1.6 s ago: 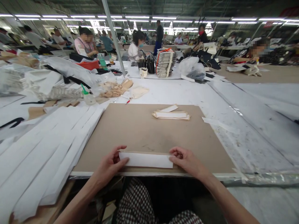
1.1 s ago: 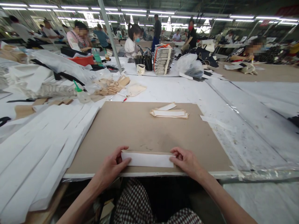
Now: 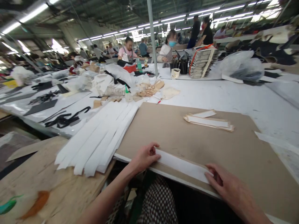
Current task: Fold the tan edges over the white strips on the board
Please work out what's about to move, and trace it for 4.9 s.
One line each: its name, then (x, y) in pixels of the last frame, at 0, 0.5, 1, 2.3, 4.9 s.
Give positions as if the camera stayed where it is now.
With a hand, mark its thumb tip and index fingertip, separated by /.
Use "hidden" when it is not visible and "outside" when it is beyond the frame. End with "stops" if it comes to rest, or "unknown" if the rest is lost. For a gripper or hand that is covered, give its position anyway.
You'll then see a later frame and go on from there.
left hand: (159, 157)/(160, 148) (158, 159)/(159, 150) (158, 160)/(160, 150) (159, 164)/(169, 162) (201, 174)/(203, 175)
right hand: (207, 174)/(206, 170) (207, 174)/(207, 169) (207, 173)/(207, 169) (169, 185)/(174, 164) (211, 175)/(208, 179)

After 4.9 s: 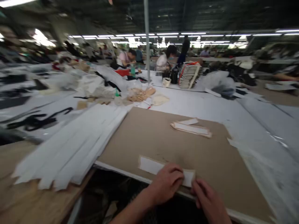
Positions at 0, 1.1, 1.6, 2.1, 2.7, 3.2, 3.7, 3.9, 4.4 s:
left hand: (184, 181)/(186, 182) (186, 185)/(191, 184) (186, 185)/(190, 185) (186, 187)/(192, 184) (187, 186)/(192, 184) (187, 186)/(190, 186) (187, 185)/(190, 186) (186, 186)/(190, 187) (188, 181)/(194, 178)
right hand: (193, 181)/(190, 186) (202, 191)/(197, 190) (197, 187)/(197, 182) (198, 192)/(194, 188) (198, 194)/(191, 185) (202, 192)/(191, 183) (203, 197)/(190, 185) (202, 195)/(192, 187) (203, 186)/(196, 175)

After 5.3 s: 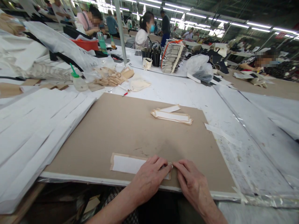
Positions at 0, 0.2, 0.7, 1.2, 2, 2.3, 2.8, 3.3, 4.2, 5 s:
white strip with tan fabric backing: (140, 166) (140, 166) (140, 166) (140, 167) (141, 167) (140, 166) (141, 167) (137, 168) outside outside
left hand: (165, 175)/(172, 168) (165, 175)/(173, 168) (165, 175)/(173, 168) (165, 174)/(173, 169) (165, 173)/(171, 168) (166, 172)/(170, 171) (165, 171)/(169, 171) (158, 171)/(162, 167) outside outside
right hand: (181, 171)/(173, 165) (180, 171)/(173, 165) (179, 173)/(172, 166) (183, 176)/(177, 172) (179, 183)/(170, 172) (179, 182)/(171, 172) (179, 176)/(175, 169) (167, 173)/(168, 174) outside/(205, 217) outside

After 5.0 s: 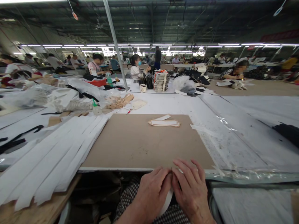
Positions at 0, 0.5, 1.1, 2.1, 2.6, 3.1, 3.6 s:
white strip with tan fabric backing: (167, 199) (168, 192) (164, 189) (156, 185) (167, 190) (162, 195) (166, 189)
left hand: (169, 176)/(174, 180) (168, 172)/(173, 179) (167, 168)/(170, 175) (161, 165)/(164, 171) (166, 173)/(172, 176) (169, 177)/(171, 185) (169, 170)/(173, 176)
right hand: (177, 173)/(172, 170) (178, 168)/(176, 172) (172, 173)/(172, 169) (182, 166)/(183, 173) (174, 174)/(174, 176) (176, 181)/(181, 187) (176, 174)/(176, 170)

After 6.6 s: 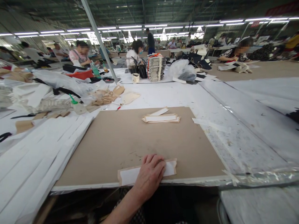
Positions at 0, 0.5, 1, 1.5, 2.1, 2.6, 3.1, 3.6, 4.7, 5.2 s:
left hand: (164, 168)/(167, 167) (163, 165)/(166, 165) (166, 167)/(174, 166) (168, 169)/(176, 164) (169, 168)/(176, 163) (170, 169)/(176, 163) (170, 170)/(177, 163) (170, 170)/(177, 162) (169, 166)/(176, 163) (170, 164)/(171, 164)

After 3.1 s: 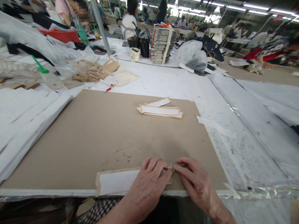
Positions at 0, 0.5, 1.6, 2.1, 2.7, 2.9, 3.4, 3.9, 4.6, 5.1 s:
left hand: (165, 180)/(175, 171) (164, 179)/(175, 171) (165, 176)/(174, 172) (166, 173)/(168, 174) (167, 181)/(174, 176) (167, 182)/(174, 177) (167, 181)/(173, 177) (167, 180)/(172, 177) (170, 185)/(174, 179) (169, 184)/(173, 178)
right hand: (185, 173)/(174, 168) (184, 174)/(172, 167) (177, 192)/(169, 180) (178, 191)/(169, 179) (184, 189)/(174, 178) (183, 188)/(173, 177) (181, 185)/(172, 176) (181, 186)/(173, 176) (184, 186)/(176, 177) (183, 183)/(174, 172)

